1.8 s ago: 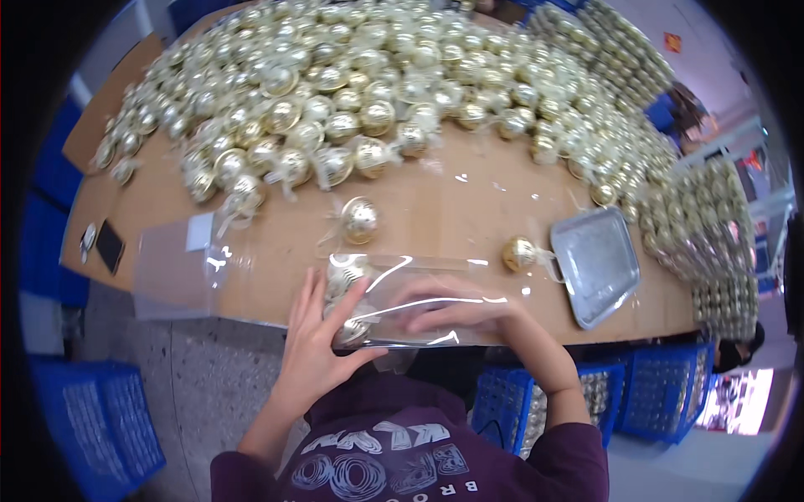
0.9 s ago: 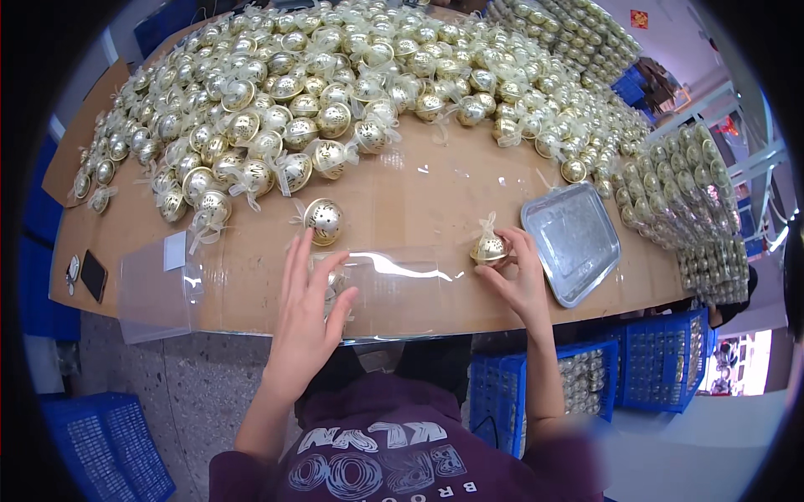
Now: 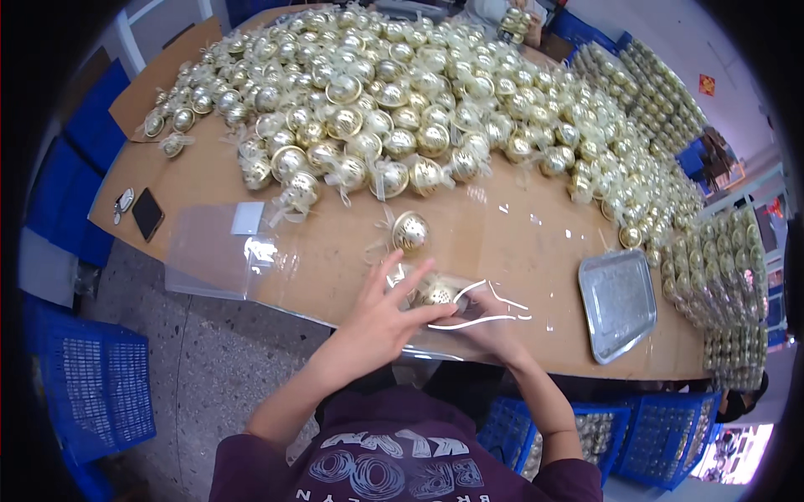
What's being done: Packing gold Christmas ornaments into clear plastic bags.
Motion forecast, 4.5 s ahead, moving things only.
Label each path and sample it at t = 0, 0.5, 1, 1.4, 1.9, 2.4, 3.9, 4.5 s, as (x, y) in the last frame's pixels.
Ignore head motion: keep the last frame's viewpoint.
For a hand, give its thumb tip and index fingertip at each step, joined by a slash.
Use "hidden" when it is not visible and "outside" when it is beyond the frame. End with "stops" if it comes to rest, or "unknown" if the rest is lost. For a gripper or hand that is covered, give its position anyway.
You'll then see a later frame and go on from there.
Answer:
gold ornament with ribbon: hidden hidden (442, 120) (528, 237) (518, 318) (442, 333) (433, 334) (433, 334)
gold ornament with ribbon: hidden hidden hidden hidden hidden hidden (552, 285) (471, 292)
left hand: (413, 318)/(450, 307) (416, 326)/(448, 306) (420, 326)/(457, 308) (409, 318)/(443, 304) (409, 312)/(441, 301) (415, 309)/(445, 298) (439, 325)/(450, 286) (456, 319)/(459, 291)
right hand: (445, 321)/(448, 293) (484, 305)/(476, 294) (434, 150)/(440, 127) (512, 267)/(534, 217) (518, 334)/(529, 302) (460, 348)/(451, 316) (542, 309)/(544, 260) (471, 319)/(482, 281)

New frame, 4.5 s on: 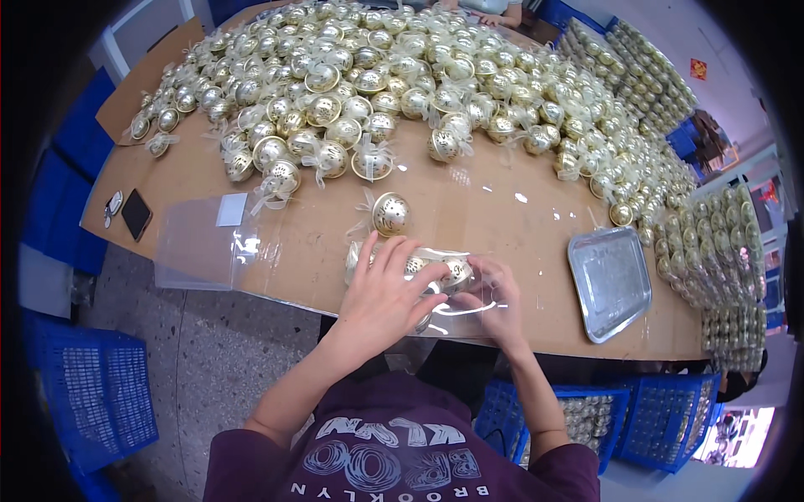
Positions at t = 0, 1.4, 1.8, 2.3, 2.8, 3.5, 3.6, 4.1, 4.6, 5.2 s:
clear plastic box: (427, 294) (421, 290) (424, 286) (422, 290) (457, 268) (505, 286) (499, 288) (504, 293) (505, 293) (483, 285)
gold ornament with ribbon: (455, 271) (450, 266) (450, 266) (450, 266) (464, 236) (492, 260) (490, 264) (490, 270) (490, 269) (452, 265)
gold ornament with ribbon: (391, 213) (471, 213) (520, 274) (455, 309) (498, 293) (552, 286) (546, 289) (548, 299) (544, 300) (533, 294)
left hand: (440, 299)/(442, 270) (440, 296)/(462, 274) (434, 291)/(455, 271) (437, 298)/(455, 269) (493, 319)/(505, 224) (490, 251)/(464, 240) (496, 251)/(463, 224) (497, 253)/(459, 229) (495, 259)/(476, 215) (466, 229)/(474, 218)
right hand: (457, 299)/(466, 260) (455, 238)/(470, 192) (512, 297)/(529, 252) (488, 339)/(469, 290) (499, 328)/(573, 267) (560, 275)/(587, 238) (547, 269)/(560, 239) (527, 282)/(534, 267) (530, 266)/(531, 254) (463, 311)/(528, 288)

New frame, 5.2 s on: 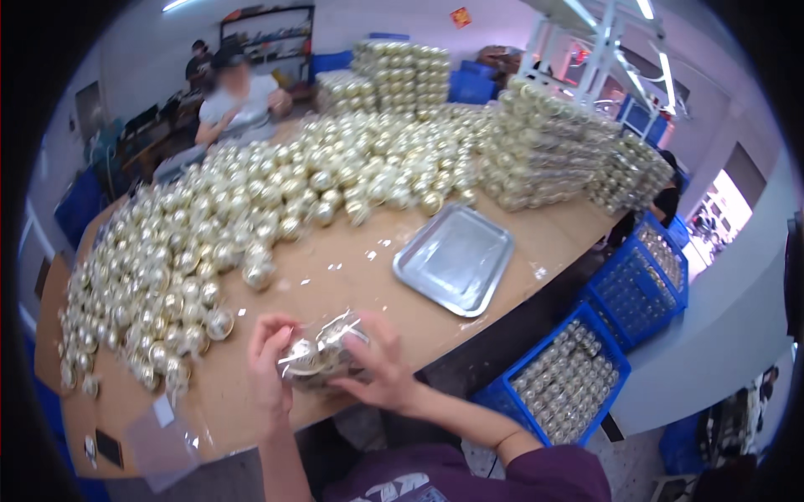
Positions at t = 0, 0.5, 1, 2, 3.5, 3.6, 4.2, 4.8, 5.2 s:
clear plastic box: (324, 356) (373, 337) (358, 327) (517, 212) hidden hidden hidden hidden hidden
gold ornament with ribbon: (301, 356) (317, 349) hidden hidden hidden hidden hidden hidden hidden
metal tray: (454, 259) (454, 259) (454, 259) (454, 259) (454, 259) (454, 259) (454, 259) (450, 276) (452, 262)
left hand: (284, 329)/(285, 318) (319, 369)/(313, 350) (337, 387)/(327, 368) (468, 205)/(468, 187) (236, 361)/(221, 335) (214, 380)/(193, 357) (188, 398)/(160, 384) (342, 405)/(342, 386) (381, 300)/(399, 311)
right hand: (334, 381)/(347, 336) (352, 362)/(341, 336) (358, 374)/(345, 353) (515, 237)/(535, 210) (451, 193)/(453, 177) (454, 191)/(458, 173) (473, 338)/(465, 320) (443, 331)/(452, 323) (485, 308)/(479, 302)

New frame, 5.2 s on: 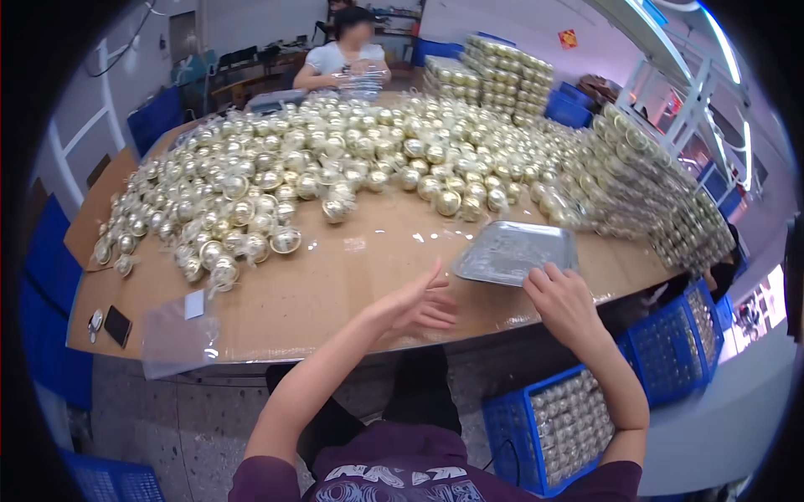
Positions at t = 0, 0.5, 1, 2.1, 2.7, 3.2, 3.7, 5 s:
metal tray: (515, 255) (196, 224) (82, 277) (175, 220) (163, 178) (396, 186) (548, 306) (523, 272)
batch of gold ornaments: hidden hidden (124, 222) (174, 204) (162, 168) (398, 167) (550, 291) (528, 267)
handful of gold ornaments: hidden hidden hidden hidden hidden hidden (243, 277) (249, 248)
left hand: (442, 268)/(452, 286) (146, 275)/(157, 270) (68, 287)/(71, 291) (167, 240)/(170, 241) (150, 214)/(157, 212) (340, 235)/(353, 237) (521, 282)/(520, 296) (287, 267)/(248, 230)
right hand: (536, 302)/(533, 295) (401, 302)/(388, 265) (178, 252)/(175, 247) (168, 218)/(174, 211) (229, 192)/(233, 191) (482, 230)/(469, 233) (567, 362)/(561, 359) (361, 325)/(367, 283)

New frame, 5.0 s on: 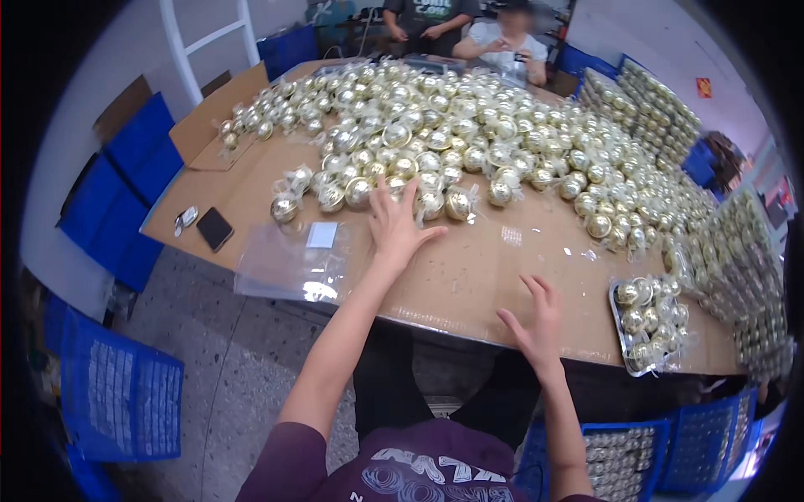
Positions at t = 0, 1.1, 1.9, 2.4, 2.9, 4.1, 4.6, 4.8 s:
handful of gold ornaments: (400, 196) (659, 301) hidden hidden hidden hidden hidden hidden
clear plastic box: (291, 260) (291, 260) (291, 260) (382, 311) (458, 344) (541, 254) (542, 271) (545, 275)
left hand: (441, 229)/(412, 179) (666, 330)/(674, 298) (315, 318)/(318, 280) (377, 355)/(391, 343) (462, 397)/(489, 366) (539, 257)/(537, 220) (546, 250)/(522, 210) (538, 252)/(520, 218)
right hand: (504, 311)/(526, 275) (676, 337)/(687, 323) (668, 349)/(679, 335) (467, 295)/(445, 285) (495, 339)/(512, 303) (577, 257)/(581, 233) (592, 252)/(608, 224) (586, 257)/(597, 234)

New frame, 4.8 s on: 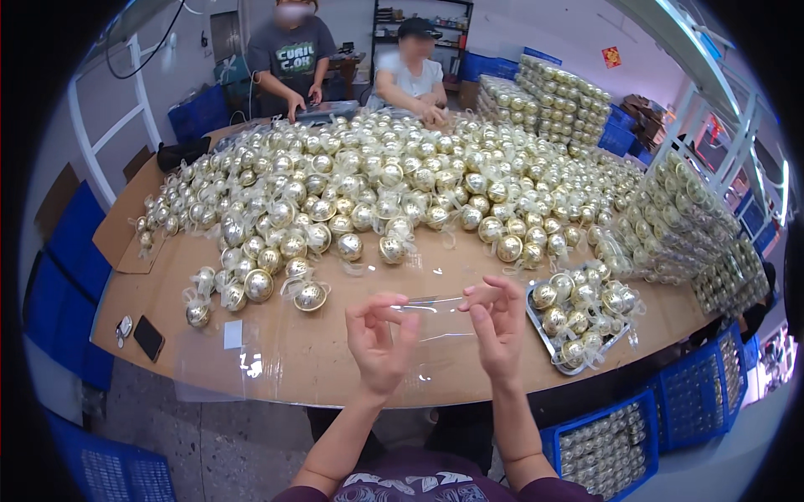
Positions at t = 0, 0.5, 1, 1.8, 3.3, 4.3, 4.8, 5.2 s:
clear plastic box: (436, 336) (436, 334) (432, 335) (412, 349) (398, 366) (415, 373) stops
gold ornament with ribbon: hidden hidden hidden hidden (488, 324) (367, 353) stops
left hand: (416, 322)/(385, 296) (416, 306)/(383, 297) (415, 307)/(381, 296) (407, 323)/(401, 289) (348, 358)/(344, 327) (364, 373)/(374, 343) (367, 374)/(377, 348) (378, 376)/(383, 351)
right hand: (470, 312)/(478, 283) (453, 323)/(454, 305) (447, 318)/(447, 302) (430, 316)/(435, 316) (479, 338)/(499, 296) (377, 377)/(374, 344) (387, 372)/(384, 340) (503, 247)/(527, 250)

